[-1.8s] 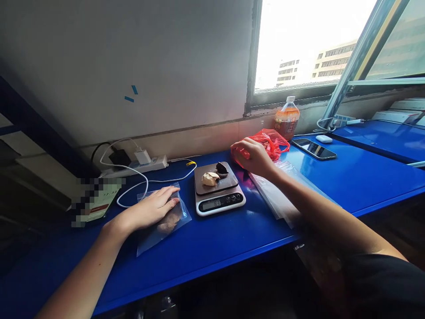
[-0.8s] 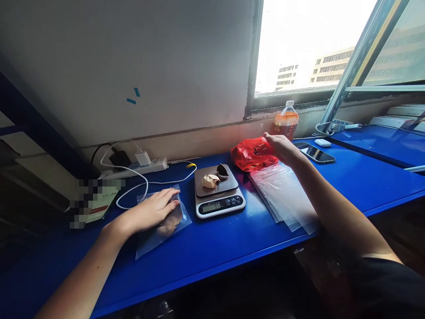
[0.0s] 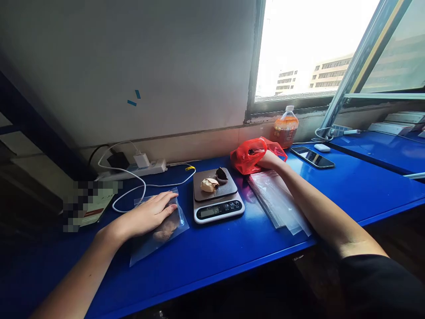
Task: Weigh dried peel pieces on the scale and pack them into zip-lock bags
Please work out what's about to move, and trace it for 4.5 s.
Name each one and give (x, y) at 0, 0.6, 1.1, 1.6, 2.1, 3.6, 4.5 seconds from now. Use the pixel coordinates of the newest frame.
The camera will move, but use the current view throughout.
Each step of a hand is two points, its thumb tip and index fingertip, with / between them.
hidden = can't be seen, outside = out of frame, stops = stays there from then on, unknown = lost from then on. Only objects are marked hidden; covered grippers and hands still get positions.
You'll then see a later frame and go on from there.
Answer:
large brown dried peel piece: hidden hidden hidden hidden (275, 147) (224, 176) (210, 193)
left hand: (177, 204)/(177, 194) (177, 203)/(177, 193) (176, 204)/(177, 194) (177, 203)/(177, 194) (176, 204)/(176, 194) (178, 204)/(180, 194) (205, 195)/(207, 194)

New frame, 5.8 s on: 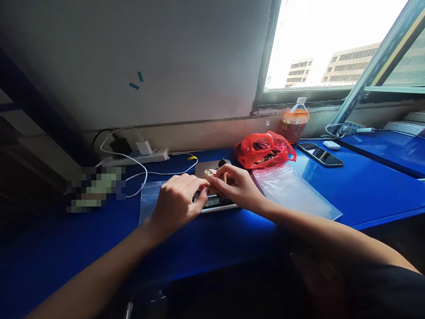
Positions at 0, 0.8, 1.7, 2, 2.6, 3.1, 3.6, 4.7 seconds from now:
large brown dried peel piece: (209, 187) (208, 187) (208, 188) (207, 191) (208, 190) (204, 189) (205, 205) (212, 189)
left hand: (204, 188)/(207, 188) (204, 189)/(206, 190) (202, 188)/(205, 189) (204, 189)/(207, 190) (205, 189)/(208, 190) (194, 183)/(198, 183) (203, 189)/(206, 189) (212, 194)/(211, 193)
right hand: (211, 181)/(215, 183) (212, 182)/(217, 184) (208, 186)/(212, 181) (206, 191)/(211, 191) (207, 192)/(210, 191) (207, 188)/(210, 188) (206, 201)/(205, 193) (210, 175)/(224, 196)

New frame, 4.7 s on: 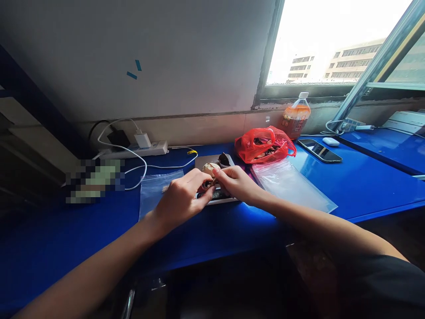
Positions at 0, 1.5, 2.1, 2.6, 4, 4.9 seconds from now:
large brown dried peel piece: (212, 183) (213, 182) (215, 185) (213, 186) (214, 186) (219, 160)
left hand: (212, 187)/(211, 187) (211, 186)/(211, 186) (217, 184)/(216, 186) (215, 182)/(216, 185) (220, 185)/(217, 188) (205, 171)/(203, 167)
right hand: (211, 168)/(224, 189) (211, 169)/(219, 189) (213, 165)/(224, 190) (213, 167)/(219, 185) (214, 167)/(221, 191) (225, 165)/(228, 168)

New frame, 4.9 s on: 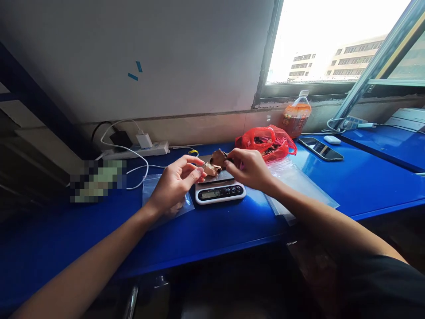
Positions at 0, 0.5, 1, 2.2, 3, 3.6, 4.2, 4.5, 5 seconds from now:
red plastic bag: (266, 143) (266, 143) (266, 143) (261, 143) (259, 143) (258, 142) (259, 143) (260, 142) (256, 145)
large brown dried peel piece: (218, 159) (229, 152) (274, 134) hidden hidden hidden hidden hidden hidden
left hand: (205, 170)/(203, 166) (205, 178)/(207, 179) (207, 182)/(210, 183) (208, 187)/(210, 188) (208, 188)/(212, 189) (204, 181)/(208, 182) (205, 182)/(209, 183) (205, 182)/(209, 183) (205, 186)/(209, 187)
right hand: (225, 164)/(228, 166) (236, 154)/(233, 153) (276, 136)/(279, 145) (272, 135)/(273, 136) unknown

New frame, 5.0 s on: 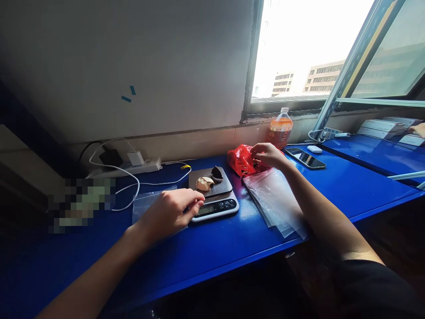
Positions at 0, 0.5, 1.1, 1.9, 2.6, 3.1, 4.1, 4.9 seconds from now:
small curled dried peel piece: (254, 156) (253, 150) (224, 182) stops
clear zip-lock bag: hidden hidden hidden hidden hidden (287, 203) (236, 235) (195, 276)
left hand: (199, 203)/(204, 203) (196, 196)/(200, 196) (194, 193)/(197, 194) (196, 194)/(198, 194) (193, 191)/(196, 192) (196, 194)/(199, 194) (194, 191)/(201, 185) (199, 211)/(202, 216)
right hand: (256, 156)/(251, 156) (251, 155)/(250, 149) (223, 182)/(219, 187) (232, 174)/(226, 170) (238, 153)/(239, 158) (268, 184)/(261, 183) (226, 180)/(229, 184) (213, 218)/(214, 219)

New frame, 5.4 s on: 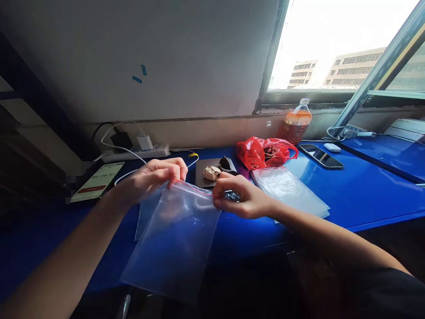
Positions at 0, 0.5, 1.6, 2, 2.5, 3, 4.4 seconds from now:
dark dried peel piece: (225, 163) (225, 163) (225, 163) (225, 163) (225, 163) (225, 163) (206, 177)
small curled dried peel piece: (232, 176) (232, 176) (215, 187) hidden hidden hidden hidden
clear zip-lock bag: (176, 239) (195, 207) (198, 198) (189, 186) (178, 183) (193, 184) (195, 190)
left hand: (181, 171)/(170, 189) (226, 221)/(218, 160) (213, 205)/(213, 163) (204, 190)/(198, 148) (197, 182)/(186, 140) (207, 192)/(203, 155) (211, 196)/(211, 164)
right hand: (215, 206)/(219, 208) (214, 201)/(215, 206) (220, 187)/(214, 193) (222, 166)/(216, 164) (215, 175)/(213, 159) (213, 173)/(210, 161) (209, 182)/(206, 185)

